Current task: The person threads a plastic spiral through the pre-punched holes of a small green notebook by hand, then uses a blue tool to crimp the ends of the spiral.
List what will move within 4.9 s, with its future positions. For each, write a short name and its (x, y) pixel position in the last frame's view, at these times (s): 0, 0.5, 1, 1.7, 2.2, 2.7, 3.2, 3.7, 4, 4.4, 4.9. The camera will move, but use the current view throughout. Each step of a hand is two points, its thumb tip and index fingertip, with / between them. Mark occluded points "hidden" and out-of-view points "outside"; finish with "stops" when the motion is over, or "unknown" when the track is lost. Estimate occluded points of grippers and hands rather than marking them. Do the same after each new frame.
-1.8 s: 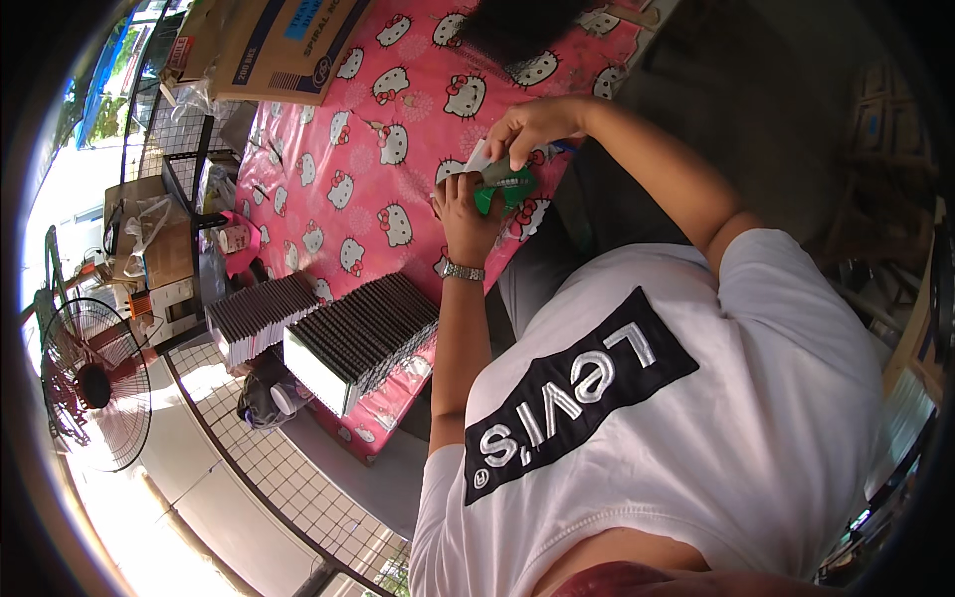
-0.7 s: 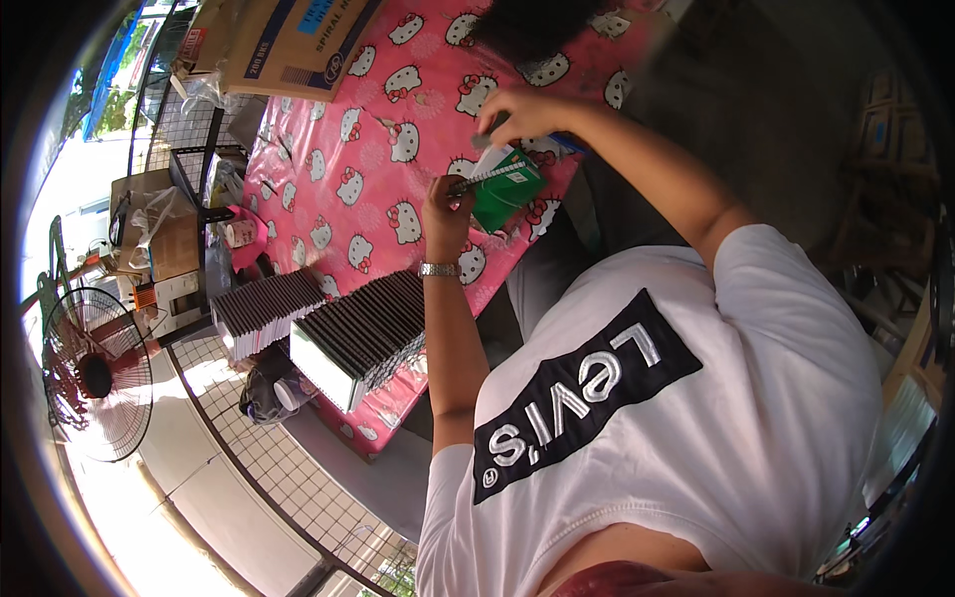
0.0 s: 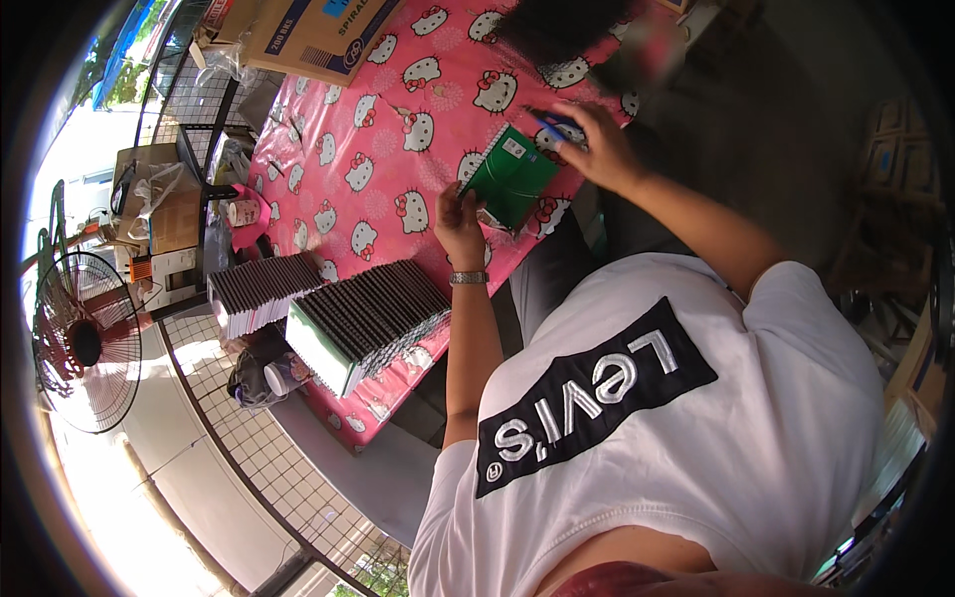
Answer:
small green notebook: (498, 164) (501, 159) (286, 332) (319, 353) stops
small green notebook: (521, 194) (521, 194) (521, 194) (521, 194) (512, 181) (503, 169) (506, 160) stops
blue-handled pliers: (555, 127) (505, 206) (575, 126) (587, 117) stops
left hand: (468, 190)/(465, 183) (472, 195)/(470, 188) (249, 326)/(246, 309) (302, 339)/(291, 335) (525, 211)/(515, 189) (507, 185)/(504, 172) (502, 178)/(496, 161) (492, 169)/(489, 153) (502, 177)/(501, 161) (505, 174)/(502, 159) (510, 177)/(506, 162)
right hand: (559, 149)/(555, 107) (516, 226)/(496, 192) (577, 131)/(562, 108) (546, 21)/(548, 9) (503, 74)/(489, 62) (525, 126)/(530, 128) (539, 156)/(529, 142) (523, 171)/(512, 150) (532, 163)/(517, 154) (528, 166)/(514, 159) (532, 172)/(522, 160)

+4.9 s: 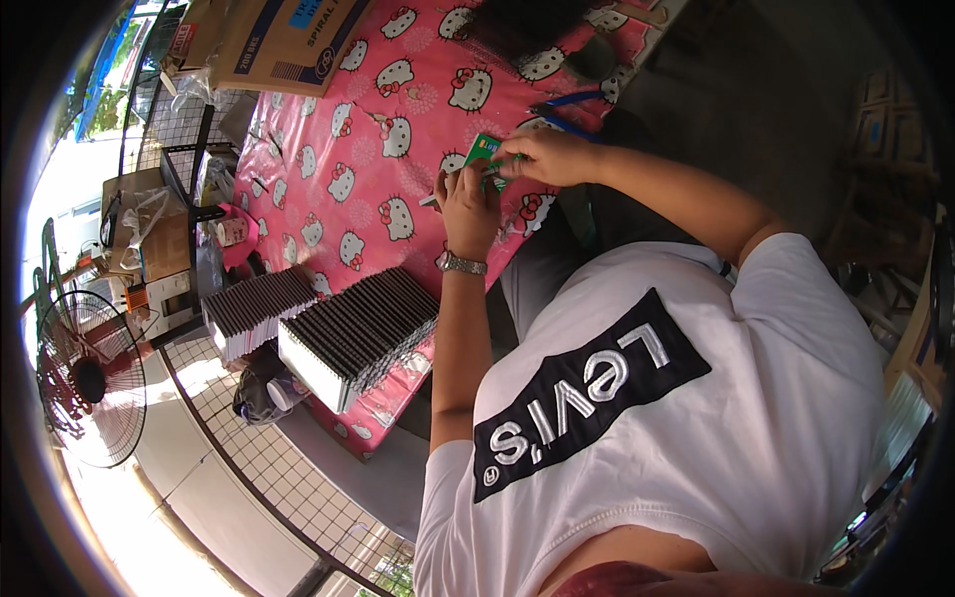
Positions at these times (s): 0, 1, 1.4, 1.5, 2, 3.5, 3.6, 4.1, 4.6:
small green notebook: (480, 163) (477, 177) (490, 167) (476, 177) (483, 170) (449, 170) (387, 196) (296, 377) (303, 367)
blue-handled pliers: (563, 112) (563, 112) (563, 112) (563, 112) (563, 112) (477, 216) (502, 156) (555, 109) (555, 109)
small dark rubber pad: (592, 60) (495, 169) (496, 144) (490, 178) (483, 128) (589, 54) stops
left hand: (490, 179)/(484, 164) (494, 194)/(479, 178) (497, 189)/(479, 170) (496, 188)/(479, 170) (464, 189)/(455, 176) (435, 205)/(430, 199) (394, 233)/(384, 231) (314, 413)/(318, 421) (333, 338)/(333, 339)
right hand: (512, 172)/(500, 161) (512, 173)/(492, 173) (504, 166)/(493, 165) (506, 166)/(498, 163) (482, 153)/(477, 142) (489, 212)/(474, 194) (518, 169)/(501, 143) (518, 12)/outside (519, 12)/(520, 8)

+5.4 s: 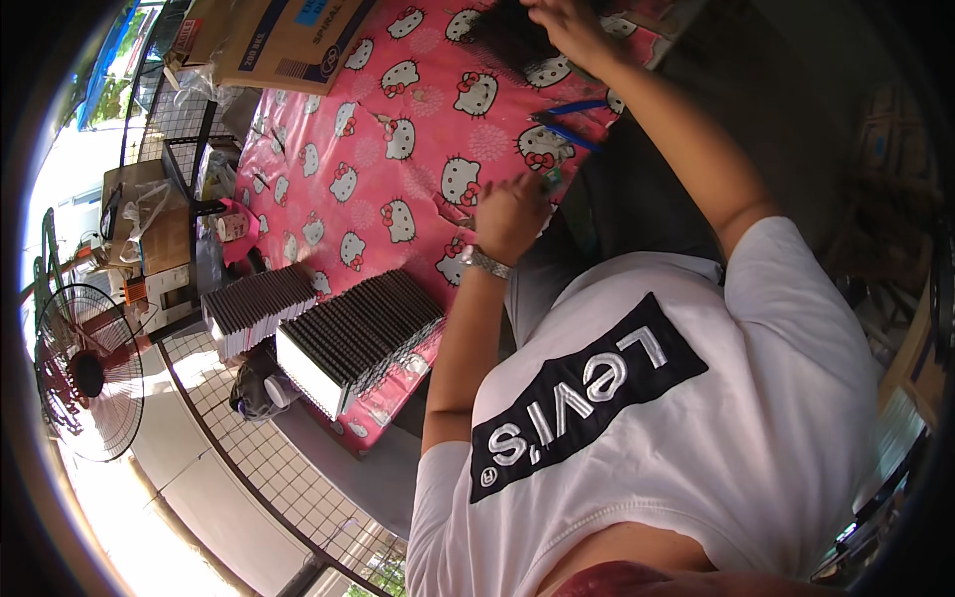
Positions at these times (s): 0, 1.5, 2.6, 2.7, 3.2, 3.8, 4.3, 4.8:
small green notebook: (543, 185) (525, 180) (517, 185) (519, 185) (513, 183) (506, 166) (500, 170) (492, 168)
blue-handled pliers: (566, 119) (566, 119) (566, 119) (566, 119) (566, 119) (566, 119) (541, 140) (498, 214)
small dark rubber pad: (605, 59) (605, 59) (529, 174) (528, 147) (501, 171) (606, 55) (614, 54) (614, 54)
left hand: (546, 201)/(538, 180) (528, 190)/(521, 171) (521, 193)/(504, 176) (521, 193)/(502, 176) (493, 194)/(481, 181) (476, 188)/(474, 179) (472, 195)/(466, 184) (471, 199)/(468, 188)
right hand: (534, 16)/(532, 2) (539, 179)/(532, 163) (544, 177)/(516, 171) (541, 178)/(514, 170) (518, 177)/(496, 175) (593, 65)/(595, 35) (550, 158)/(544, 118) (519, 225)/(493, 195)

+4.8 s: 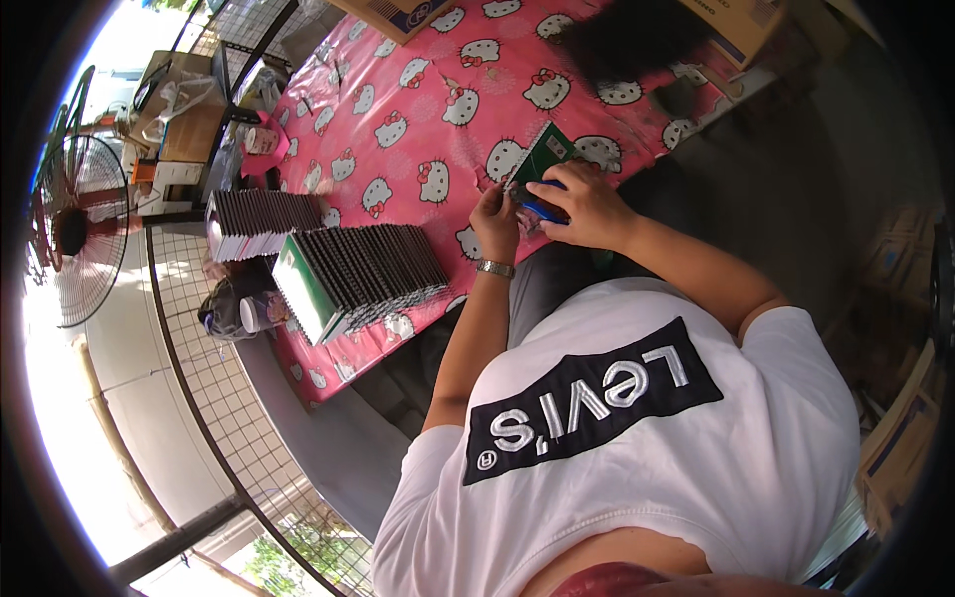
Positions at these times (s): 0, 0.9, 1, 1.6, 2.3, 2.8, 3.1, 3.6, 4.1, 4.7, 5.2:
small green notebook: (540, 161) (292, 281) stops
blue-handled pliers: (537, 201) (431, 149) (428, 145) (260, 211) (304, 283) (311, 274) (320, 281) (322, 276) (337, 281) (336, 268) (352, 277)
left hand: (506, 188)/(506, 178) (294, 272)/(268, 247) (304, 280)/(274, 257) (303, 276)/(281, 249) (353, 318)/(356, 326) (336, 345)/(351, 329) (363, 320)/(367, 332) (356, 331)/(367, 336) (367, 320)/(372, 335) (366, 325)/(369, 331) (376, 319)/(378, 327)
right hand: (549, 222)/(534, 187) (483, 154)/(467, 146) (480, 152)/(465, 142) (291, 225)/(292, 201) (348, 258)/(340, 257) (349, 245)/(342, 243) (364, 248)/(362, 246) (364, 245)/(364, 240) (382, 259)/(370, 253) (357, 252)/(359, 244) (374, 253)/(377, 246)

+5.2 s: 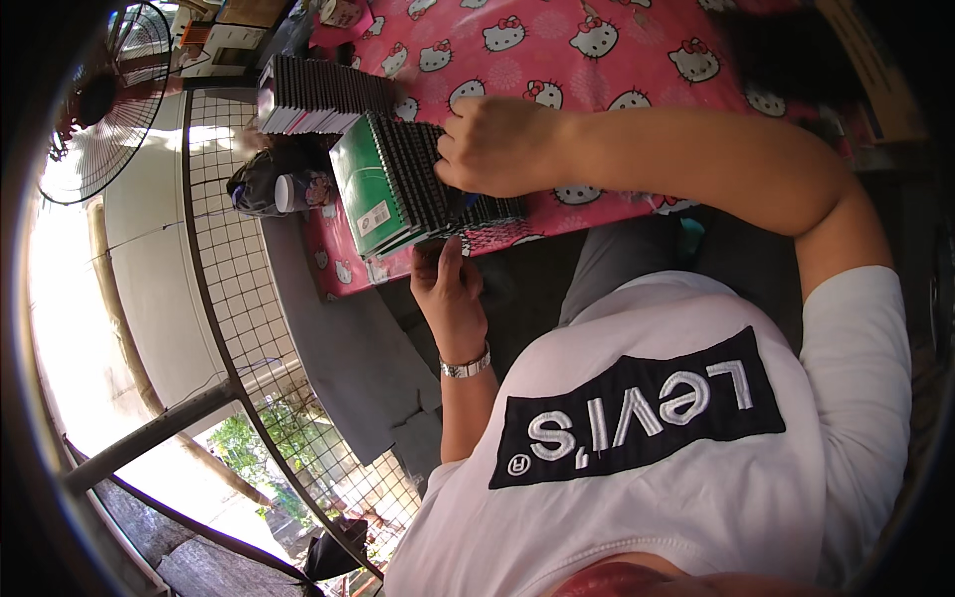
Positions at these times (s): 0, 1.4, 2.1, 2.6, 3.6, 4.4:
blue-handled pliers: (464, 201) (477, 202) (489, 210) (495, 208) (508, 200) (517, 202)
left hand: (449, 241)/(448, 250) (464, 240)/(459, 244) (475, 238)/(473, 241) (476, 239)/(471, 240) (483, 236)/(475, 236) (491, 234)/(483, 233)
right hand: (469, 166)/(475, 159) (490, 169)/(501, 162) (501, 176)/(509, 170) (512, 180)/(515, 174) (515, 173)/(516, 167) (527, 175)/(528, 168)

